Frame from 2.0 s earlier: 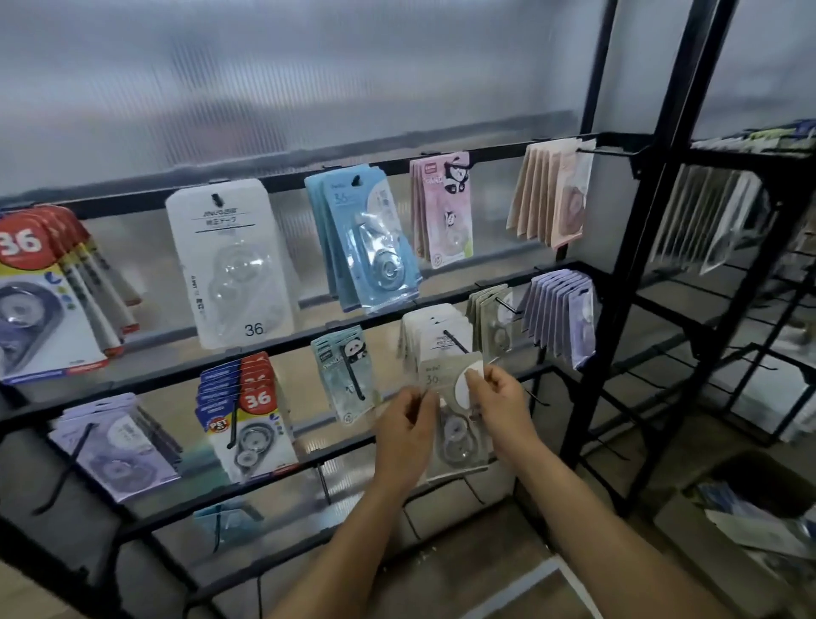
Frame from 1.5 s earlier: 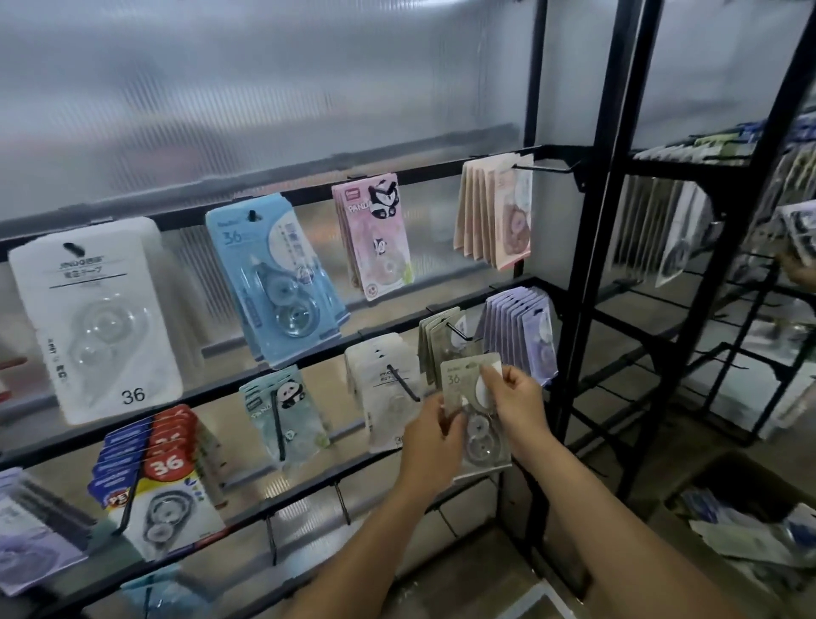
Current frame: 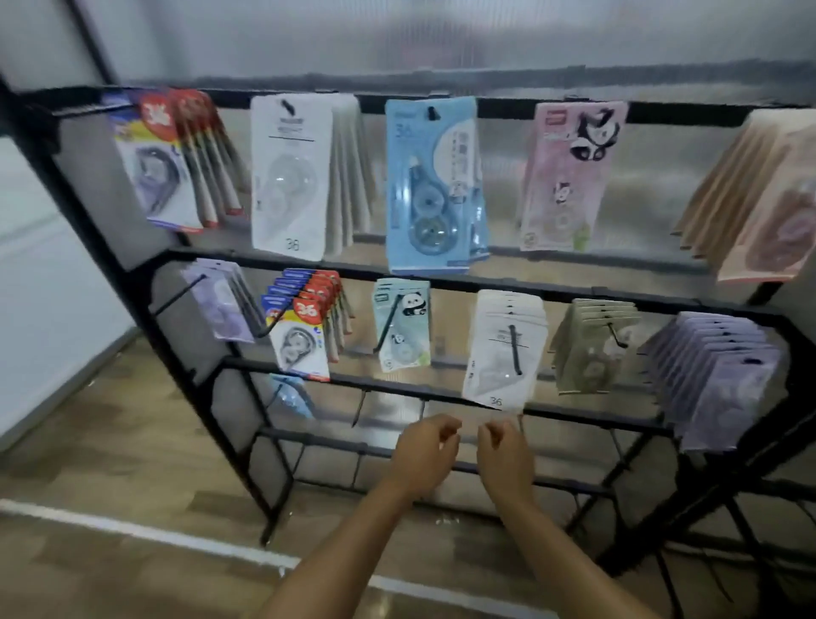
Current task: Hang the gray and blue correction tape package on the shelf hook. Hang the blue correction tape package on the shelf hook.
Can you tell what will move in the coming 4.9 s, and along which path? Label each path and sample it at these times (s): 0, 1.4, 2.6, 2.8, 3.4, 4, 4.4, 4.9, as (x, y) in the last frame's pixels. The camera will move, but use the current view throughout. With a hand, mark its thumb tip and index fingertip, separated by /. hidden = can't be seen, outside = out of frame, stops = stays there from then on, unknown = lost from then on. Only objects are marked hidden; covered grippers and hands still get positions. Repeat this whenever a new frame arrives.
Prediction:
right hand: (487, 426)/(481, 437) outside unknown

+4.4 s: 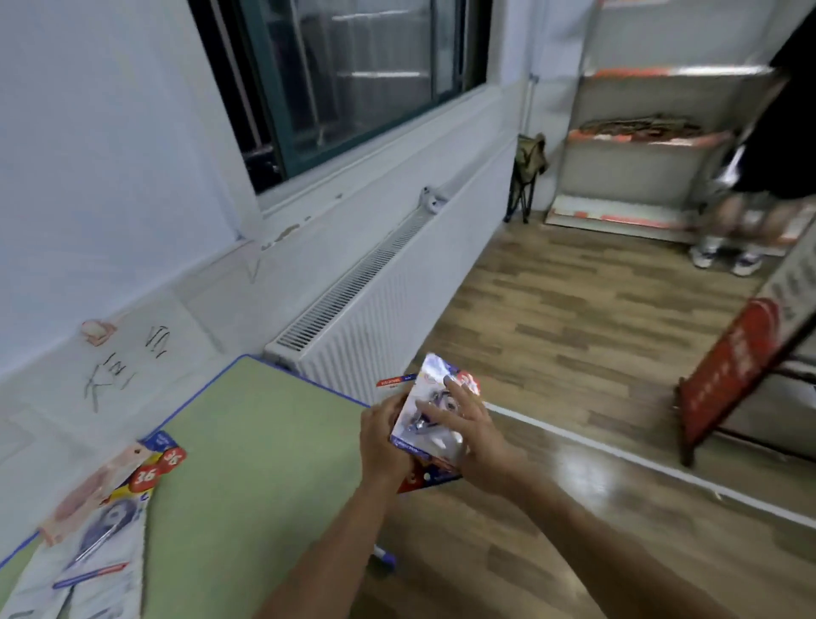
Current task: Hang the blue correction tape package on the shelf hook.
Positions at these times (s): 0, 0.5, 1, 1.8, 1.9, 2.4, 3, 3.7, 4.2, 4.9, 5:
blue and red 36 correction tape package: (435, 411) (803, 374) outside outside outside outside outside outside outside hidden hidden
blue and red 36 correction tape package: (411, 440) (708, 387) outside outside outside outside outside outside outside outside outside
left hand: (425, 412)/(423, 398) (732, 370)/(738, 366) outside outside outside outside outside outside outside outside outside
right hand: (450, 440)/(429, 396) (789, 385)/(787, 354) outside outside outside outside outside outside outside outside outside

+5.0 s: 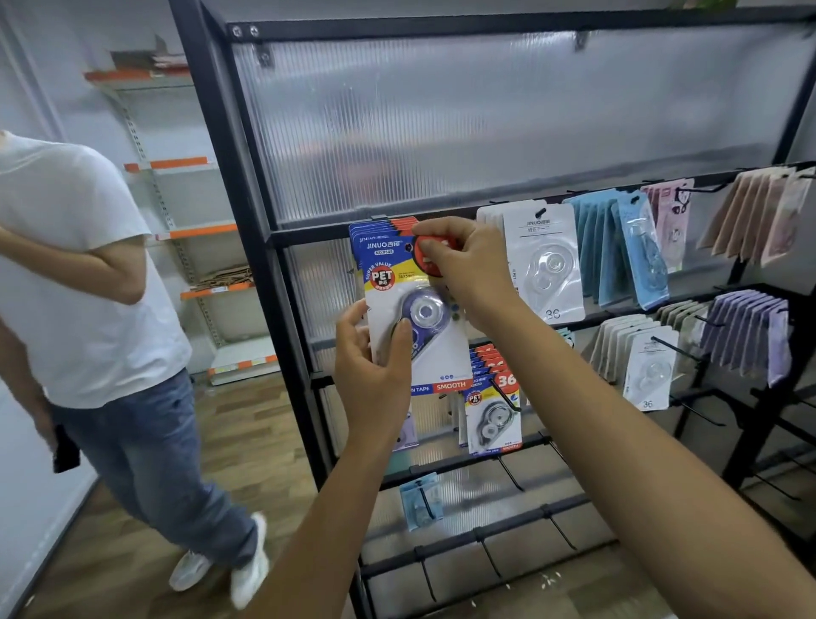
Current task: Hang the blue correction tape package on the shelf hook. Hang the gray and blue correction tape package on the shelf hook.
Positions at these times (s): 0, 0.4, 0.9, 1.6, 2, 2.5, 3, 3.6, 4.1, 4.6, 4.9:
blue and red 36 correction tape package: (416, 315) (404, 301) (406, 292) (395, 299) stops
left hand: (406, 318)/(377, 304) (398, 313)/(374, 303) (397, 316)/(367, 310) (294, 417)/(298, 406) (133, 539)/(136, 523) outside unknown
right hand: (422, 233)/(415, 224) (410, 237)/(426, 226) (406, 252)/(431, 234) (303, 416)/(292, 407) (159, 529)/(137, 522) outside unknown

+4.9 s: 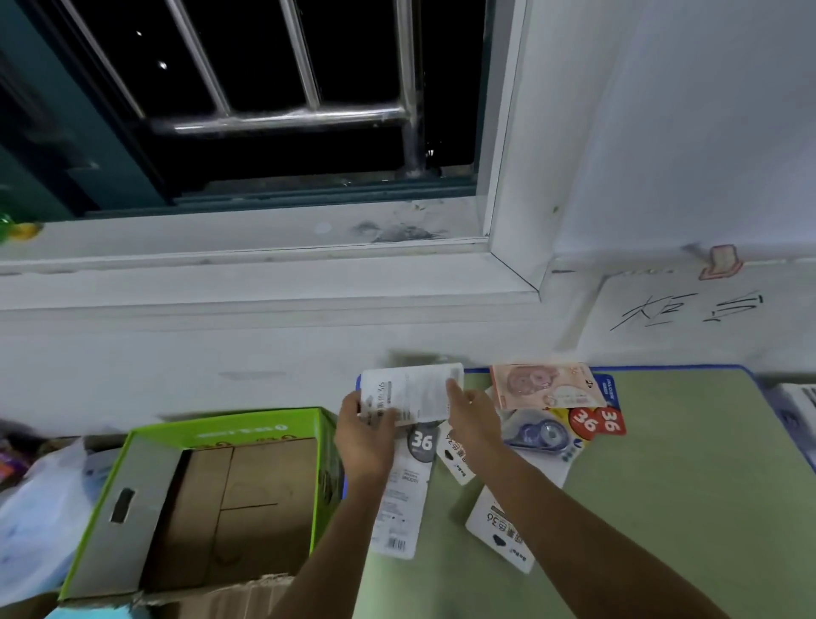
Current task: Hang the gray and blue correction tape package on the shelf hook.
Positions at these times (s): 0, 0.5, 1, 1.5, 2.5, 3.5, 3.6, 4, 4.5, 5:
gray correction tape package: (411, 393) (528, 398) (728, 471) outside hidden hidden hidden hidden hidden hidden
light blue correction tape package: (459, 447) (534, 448) (771, 545) outside hidden hidden hidden hidden hidden hidden
blue and red 36 correction tape package: (403, 491) (414, 478) (474, 514) hidden hidden hidden hidden hidden hidden hidden
left hand: (390, 410)/(375, 395) (494, 468)/(511, 451) (703, 481)/(697, 462) outside unknown
right hand: (448, 379)/(453, 402) (522, 411)/(515, 405) (768, 501)/(759, 479) outside unknown

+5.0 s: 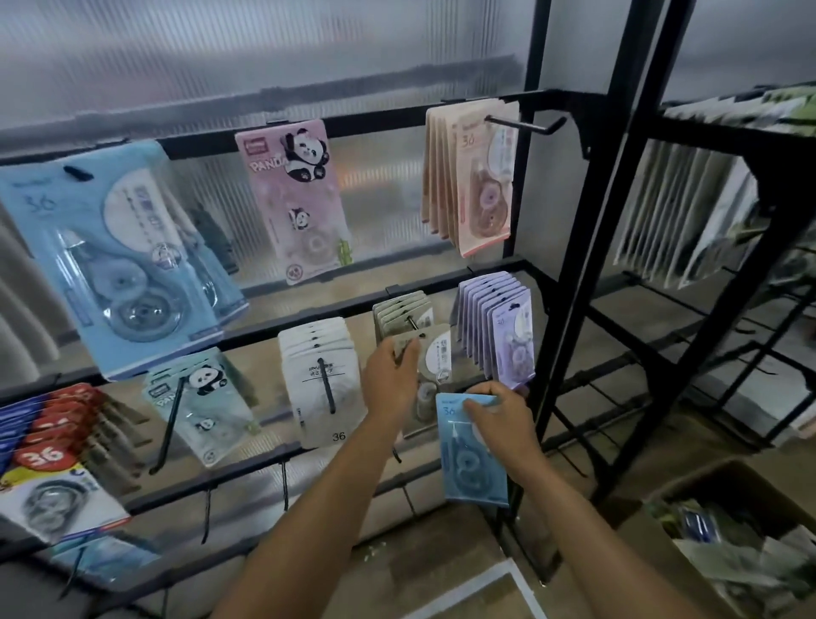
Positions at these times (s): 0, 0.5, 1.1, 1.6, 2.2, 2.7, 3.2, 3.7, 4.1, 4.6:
gray correction tape package: (425, 378) (417, 353) (427, 349) (427, 349) hidden hidden hidden hidden hidden hidden
light blue correction tape package: (472, 448) (463, 464) (358, 537) outside outside outside outside outside (60, 571) (24, 577)
left hand: (412, 338)/(410, 353) (406, 328)/(401, 348) (334, 461)/(345, 469) outside outside (33, 600)/(36, 608) (36, 614)/(42, 618) (39, 603)/(42, 609) (36, 614)/(34, 607) outside
right hand: (465, 400)/(466, 400) (450, 415)/(449, 414) (341, 479)/(336, 474) outside (48, 603)/(51, 598) (71, 582)/(78, 576) (76, 590)/(78, 589) (77, 581)/(80, 581) (82, 552)/(94, 535) outside

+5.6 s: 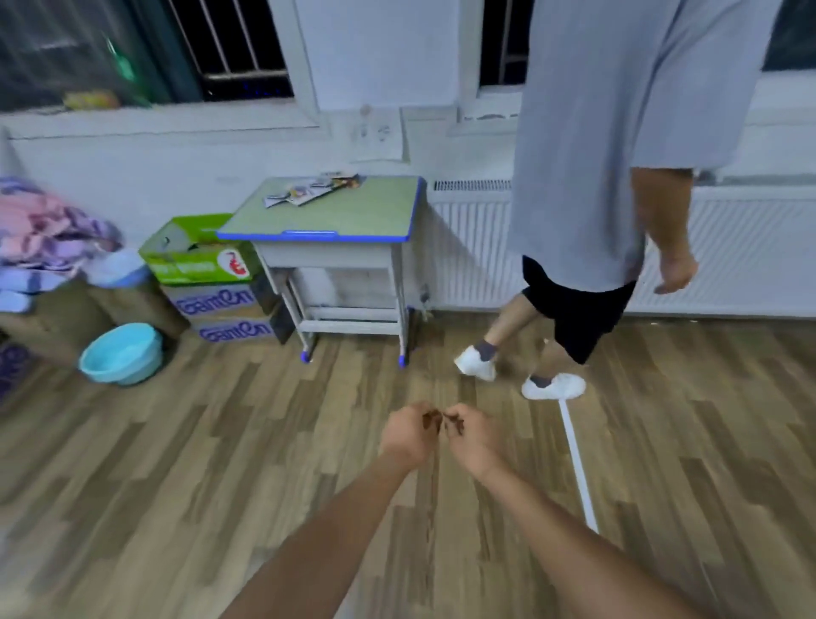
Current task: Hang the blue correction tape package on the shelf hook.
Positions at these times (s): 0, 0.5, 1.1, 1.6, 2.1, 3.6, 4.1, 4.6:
blue and red 36 correction tape package: (283, 197) (283, 197) (283, 197) (283, 190) (288, 203) (430, 294) (558, 495) outside
blue and red 36 correction tape package: hidden (324, 183) (324, 183) (324, 183) (325, 182) (399, 304) (492, 534) outside
left hand: (434, 416)/(436, 420) (332, 278)/(329, 277) (309, 200)/(300, 196) (283, 187)/(273, 181) (290, 197)/(274, 194) (413, 281)/(420, 274) (521, 471)/(548, 451) outside
right hand: (447, 426)/(438, 419) (354, 287)/(352, 283) (331, 200)/(332, 198) (318, 179)/(330, 181) (318, 186)/(340, 187) (401, 313)/(413, 308) (503, 546)/(509, 550) outside

